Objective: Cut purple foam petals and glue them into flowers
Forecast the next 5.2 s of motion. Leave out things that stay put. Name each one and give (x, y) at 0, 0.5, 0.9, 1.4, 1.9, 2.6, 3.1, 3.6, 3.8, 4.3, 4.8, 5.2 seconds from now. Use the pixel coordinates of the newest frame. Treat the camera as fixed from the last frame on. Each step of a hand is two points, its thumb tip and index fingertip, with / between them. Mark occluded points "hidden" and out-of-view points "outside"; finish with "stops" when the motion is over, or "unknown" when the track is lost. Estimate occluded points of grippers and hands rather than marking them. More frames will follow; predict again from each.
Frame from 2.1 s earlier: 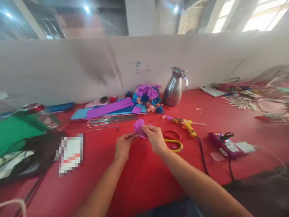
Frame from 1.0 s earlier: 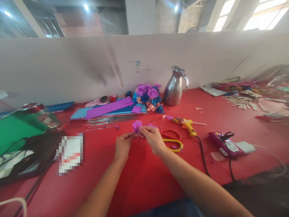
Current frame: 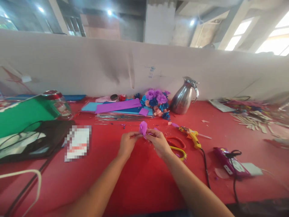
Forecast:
right hand: (144, 135)/(141, 133) (143, 137)/(142, 134) (149, 133)/(148, 132) (149, 132)/(147, 130) (150, 133)/(149, 130) (144, 134)/(145, 134) (145, 134)/(145, 136) (147, 134)/(145, 132) (143, 137)/(142, 134) (143, 138)/(143, 131) (145, 134)/(146, 134) (145, 135)/(145, 134)

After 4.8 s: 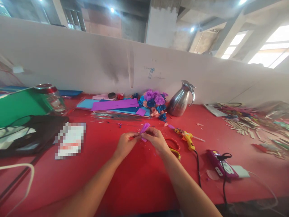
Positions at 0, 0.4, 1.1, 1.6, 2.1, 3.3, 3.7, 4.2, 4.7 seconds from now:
left hand: (142, 135)/(143, 135) (141, 136)/(143, 135) (139, 135)/(142, 133) (140, 134)/(141, 132) (141, 136)/(143, 134) (139, 134)/(141, 133) (139, 133)/(141, 131) (140, 135)/(142, 134) (136, 130)/(137, 132)
right hand: (142, 134)/(142, 134) (141, 135)/(141, 134) (148, 129)/(148, 132) (149, 129)/(149, 132) (150, 127)/(149, 131) (148, 132)/(147, 132) (141, 134)/(142, 132) (140, 133)/(139, 136) (139, 137)/(140, 138)

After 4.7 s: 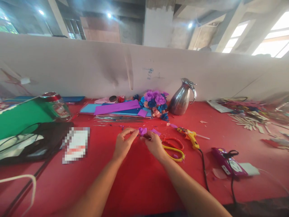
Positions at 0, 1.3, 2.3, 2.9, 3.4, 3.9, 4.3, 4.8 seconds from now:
purple foam flower: (143, 131) (141, 133) (141, 134) (143, 131) (143, 131) (140, 135) stops
right hand: (141, 138)/(142, 140) (139, 141)/(140, 143) (137, 141)/(140, 143) (139, 139)/(141, 140) (139, 138)/(142, 140) (137, 140)/(139, 144) (137, 142)/(139, 145) (136, 144)/(139, 145)

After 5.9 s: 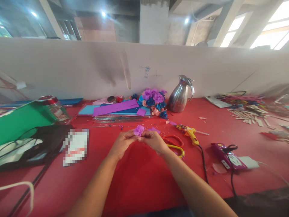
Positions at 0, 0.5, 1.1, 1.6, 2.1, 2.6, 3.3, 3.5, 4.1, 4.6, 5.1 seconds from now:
right hand: (137, 140)/(140, 141) (141, 135)/(141, 134) (144, 134)/(144, 136) (143, 136)/(139, 135) (143, 137)/(140, 135) (144, 136)/(141, 135) (142, 136)/(140, 134) (142, 136)/(139, 134) (142, 137)/(140, 136) (147, 129)/(147, 131) (146, 129)/(146, 134)

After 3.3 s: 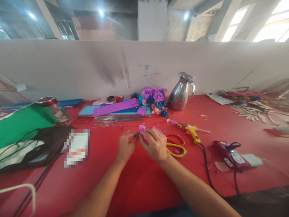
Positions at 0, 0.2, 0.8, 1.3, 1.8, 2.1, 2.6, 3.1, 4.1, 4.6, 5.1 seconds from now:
purple foam flower: (142, 129) (143, 129) (140, 130) (139, 129) (141, 131) (142, 133) (140, 129) (132, 125) (133, 126) (132, 128) (115, 130)
purple foam petal: hidden hidden hidden hidden hidden hidden hidden hidden (146, 134) (143, 131) (132, 129)
left hand: (139, 135)/(142, 134) (139, 135)/(144, 135) (139, 134)/(141, 133) (141, 133)/(142, 132) (141, 134)/(142, 135) (144, 137)/(142, 141) (141, 134)/(141, 134) (133, 129)/(133, 126) (135, 130)/(134, 128) (138, 131)/(138, 128) (129, 127)/(127, 127)
right hand: (143, 135)/(140, 134) (142, 136)/(139, 134) (143, 136)/(140, 136) (148, 129)/(148, 130) (146, 129)/(147, 133) (148, 127)/(148, 132) (148, 129)/(147, 130) (156, 138)/(154, 137) (150, 137)/(148, 136) (145, 135)/(144, 133) (152, 130)/(149, 129)

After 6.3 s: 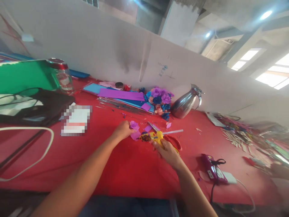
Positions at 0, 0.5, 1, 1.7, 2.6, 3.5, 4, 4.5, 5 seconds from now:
purple foam flower: (134, 126) (135, 128) (135, 128) (135, 125) (141, 120) (143, 117) (146, 119) stops
purple foam petal: (135, 136) (137, 136) (136, 136) (140, 133) (152, 123) (151, 121) stops
yellow hot glue gun: (156, 137) (156, 137) (157, 134) (188, 133) (186, 135) stops
left hand: (135, 132)/(134, 132) (134, 136)/(135, 134) (134, 136)/(136, 134) (137, 132)/(136, 131) (141, 124)/(142, 122) (142, 125)/(139, 121) (145, 128)/(142, 127) (144, 128)/(142, 125) (145, 127)/(144, 124)
right hand: (153, 142)/(154, 149) (153, 142)/(155, 146) (155, 140)/(156, 143) (184, 132)/(186, 138) (155, 122)/(154, 123) (153, 121)/(151, 122) (152, 121)/(149, 123) stops

